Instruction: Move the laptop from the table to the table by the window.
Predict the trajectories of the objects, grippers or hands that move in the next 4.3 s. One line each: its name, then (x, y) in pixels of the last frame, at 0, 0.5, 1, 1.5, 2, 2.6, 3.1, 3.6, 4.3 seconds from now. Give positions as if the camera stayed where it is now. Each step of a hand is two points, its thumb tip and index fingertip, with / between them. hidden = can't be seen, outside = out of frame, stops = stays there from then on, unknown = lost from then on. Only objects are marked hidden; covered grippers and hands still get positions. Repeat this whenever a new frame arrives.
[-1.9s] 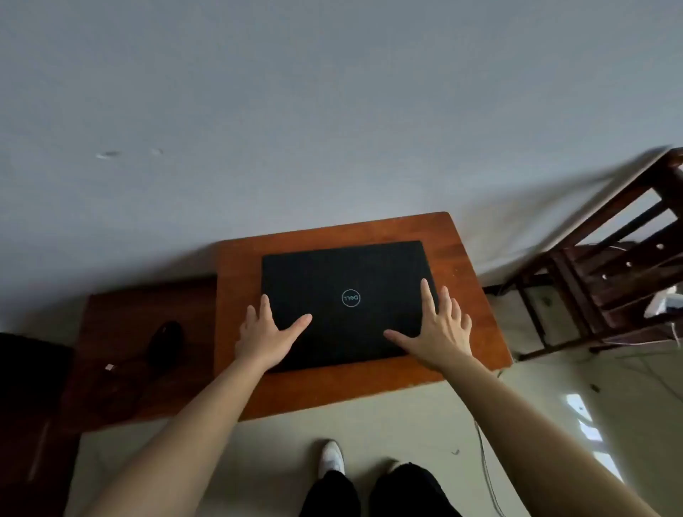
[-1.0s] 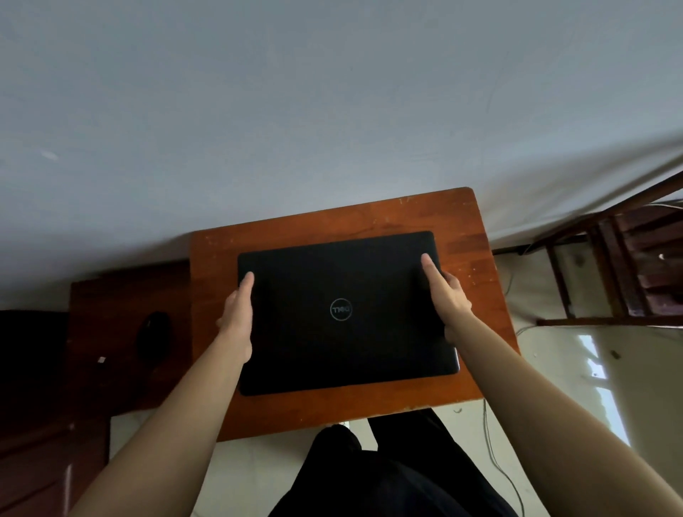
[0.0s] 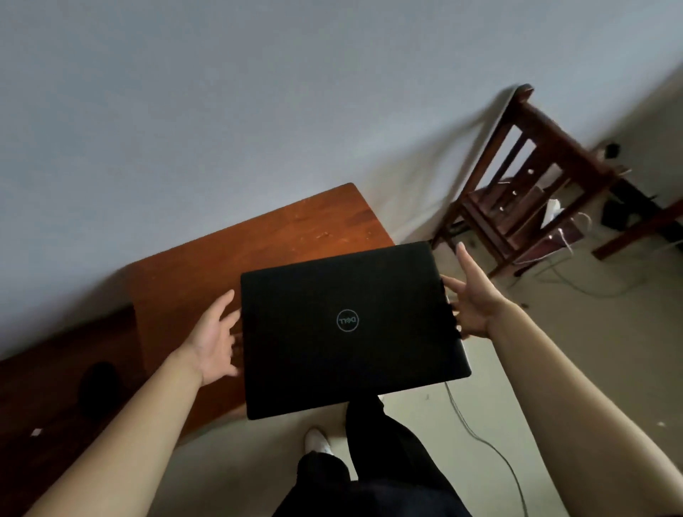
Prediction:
black Dell laptop: (348, 324) (549, 344) outside outside outside outside outside outside outside
left hand: (234, 291)/(251, 309) (480, 245)/(451, 263) outside/(668, 269) outside outside outside outside outside outside
right hand: (456, 242)/(430, 275) outside/(673, 360) outside outside outside outside outside outside outside

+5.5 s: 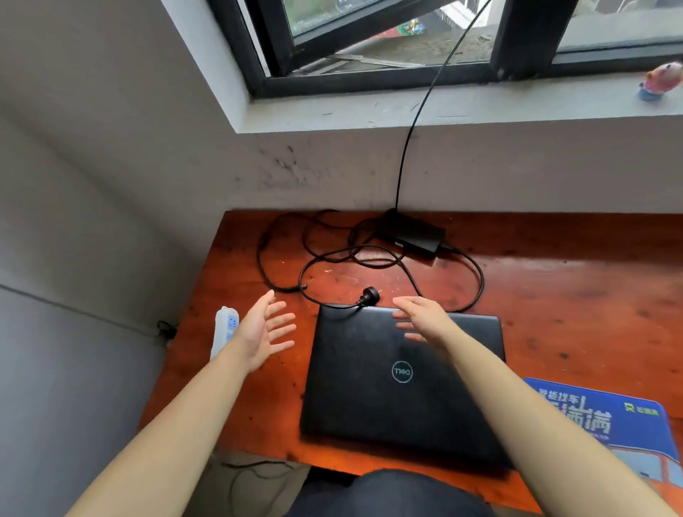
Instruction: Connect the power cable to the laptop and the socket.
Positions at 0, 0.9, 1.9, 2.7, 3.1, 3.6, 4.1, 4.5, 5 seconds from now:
left hand: (275, 294)/(288, 303) (289, 318)/(288, 314) (300, 319)/(304, 312) (301, 315)/(306, 310) (304, 315)/(310, 308) (296, 308)/(297, 310) (302, 307)/(295, 319) (296, 308)/(297, 314) (270, 317)/(261, 311)
right hand: (394, 299)/(392, 303) (347, 299)/(352, 287) (326, 350)/(352, 315) (327, 350)/(353, 316) (327, 349)/(353, 316) (338, 356)/(351, 317) (361, 361)/(360, 328) (361, 362)/(361, 329) (354, 298)/(377, 313)

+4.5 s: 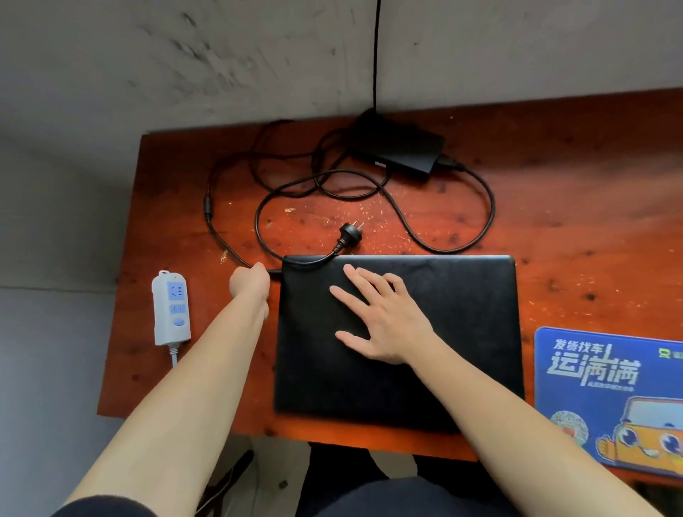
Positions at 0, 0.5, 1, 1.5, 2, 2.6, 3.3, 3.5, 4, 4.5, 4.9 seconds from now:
black power cable with adapter: (339, 187) (315, 197) (268, 212) (159, 252) (204, 243) (221, 251) (215, 246) (238, 230) (303, 206) (284, 191) (293, 187)
white power strip: (171, 308) (171, 308) (175, 302) (129, 303) (122, 311) (148, 309) (154, 299) (170, 286) (159, 300) (178, 298) (180, 300)
left hand: (255, 267)/(259, 272) (218, 288)/(206, 280) (185, 316)/(168, 314) (150, 322)/(122, 318) (132, 339)/(106, 324) (153, 347)/(123, 320) (154, 338)/(123, 322) (165, 323)/(140, 305) (162, 322)/(141, 317) (176, 322)/(157, 313) (176, 321)/(159, 315)
right hand: (341, 330)/(339, 287) (325, 250)/(357, 264) (305, 222)/(302, 226) (115, 274)/(140, 270) (133, 334)/(160, 325) (141, 330)/(173, 315) (149, 301)/(167, 300) (171, 299)/(186, 276) (308, 289)/(319, 313) (274, 203)/(278, 201) (278, 226)/(287, 209)

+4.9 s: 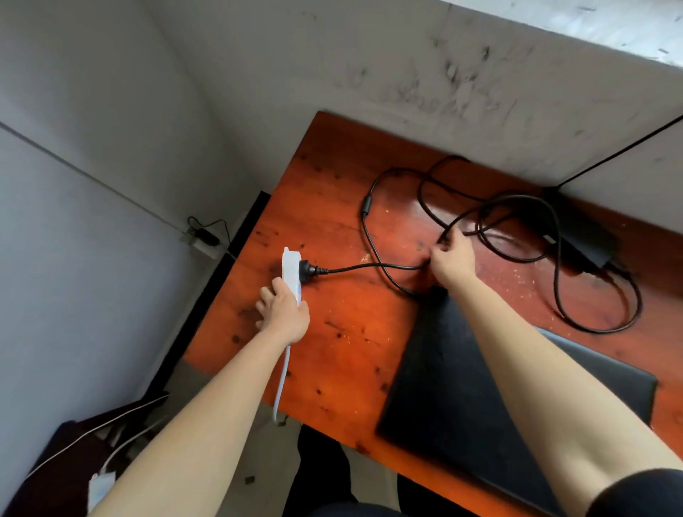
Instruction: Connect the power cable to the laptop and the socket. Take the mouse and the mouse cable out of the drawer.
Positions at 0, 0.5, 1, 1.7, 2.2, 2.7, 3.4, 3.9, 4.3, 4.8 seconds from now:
black power cable with adapter: (480, 229) (502, 239) (441, 338) hidden hidden hidden hidden hidden hidden hidden
left hand: (299, 301)/(282, 287) (304, 277)/(271, 250) (45, 293)/outside unknown
right hand: (433, 254)/(440, 239) (427, 249)/(449, 235) (351, 190)/(376, 99) unknown

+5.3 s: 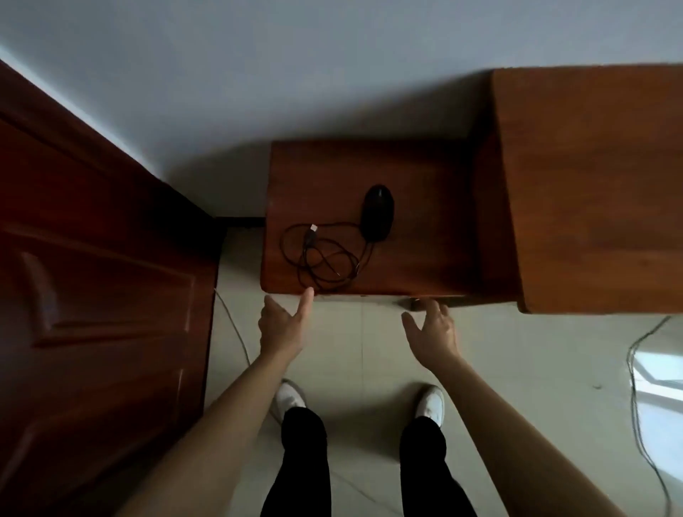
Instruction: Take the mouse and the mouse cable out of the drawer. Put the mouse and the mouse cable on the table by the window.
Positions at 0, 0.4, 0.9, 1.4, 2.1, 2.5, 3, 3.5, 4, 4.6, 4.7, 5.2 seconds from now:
wooden drawer: (363, 297) (366, 300) (366, 299) (367, 320) (366, 325) stops
black computer mouse: (377, 213) (377, 213) (377, 213) (377, 213) (377, 213) (377, 213) (377, 213) (377, 213) (377, 213) (392, 242) (394, 253) (471, 266)
thin black USB mouse cable: (323, 257) (323, 257) (323, 257) (323, 257) (323, 257) (323, 257) (323, 257) (323, 257) (323, 257) (328, 262) (329, 262) (333, 206)
left hand: (309, 288)/(266, 296) (297, 303)/(289, 295) (311, 310)/(295, 289) (300, 348)/(283, 333) (312, 345)/(299, 346) (309, 344)/(296, 347) (305, 345)/(290, 348) (293, 339)/(275, 334) (340, 297)/(316, 248) (311, 285)/(310, 278) (309, 285)/(308, 278) (308, 233)/(308, 222)
right hand: (404, 315)/(419, 305) (418, 307)/(436, 300) (426, 310)/(441, 299) (432, 333)/(444, 337) (418, 347)/(426, 351) (416, 348)/(427, 355) (421, 347)/(459, 357) (422, 349)/(462, 348) (382, 247)/(423, 218) (373, 261)/(410, 237) (373, 272)/(410, 253) (445, 287)/(472, 282)

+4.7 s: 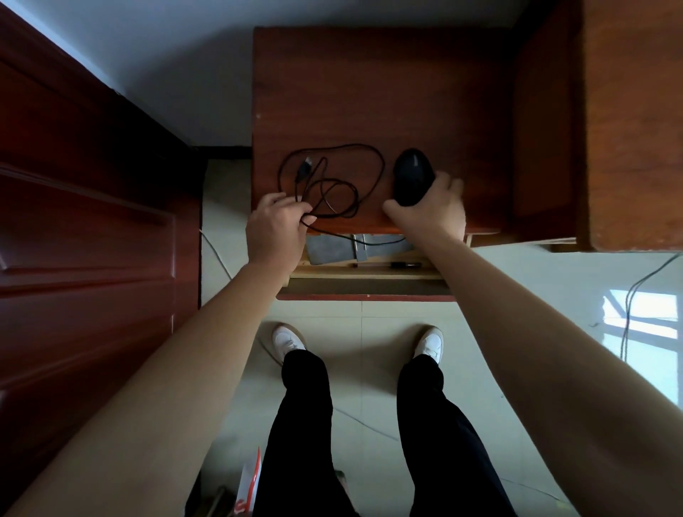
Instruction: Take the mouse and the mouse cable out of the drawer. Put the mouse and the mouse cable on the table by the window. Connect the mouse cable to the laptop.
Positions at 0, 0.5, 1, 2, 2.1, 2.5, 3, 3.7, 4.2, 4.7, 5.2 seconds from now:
black computer mouse: (412, 178) (540, 184) hidden hidden hidden hidden outside outside outside outside outside
thin black USB mouse cable: (331, 190) (349, 86) hidden hidden hidden outside outside outside outside outside outside
left hand: (308, 218)/(306, 210) (310, 131)/(309, 114) unknown
right hand: (387, 202)/(432, 178) (514, 211)/(537, 208) unknown

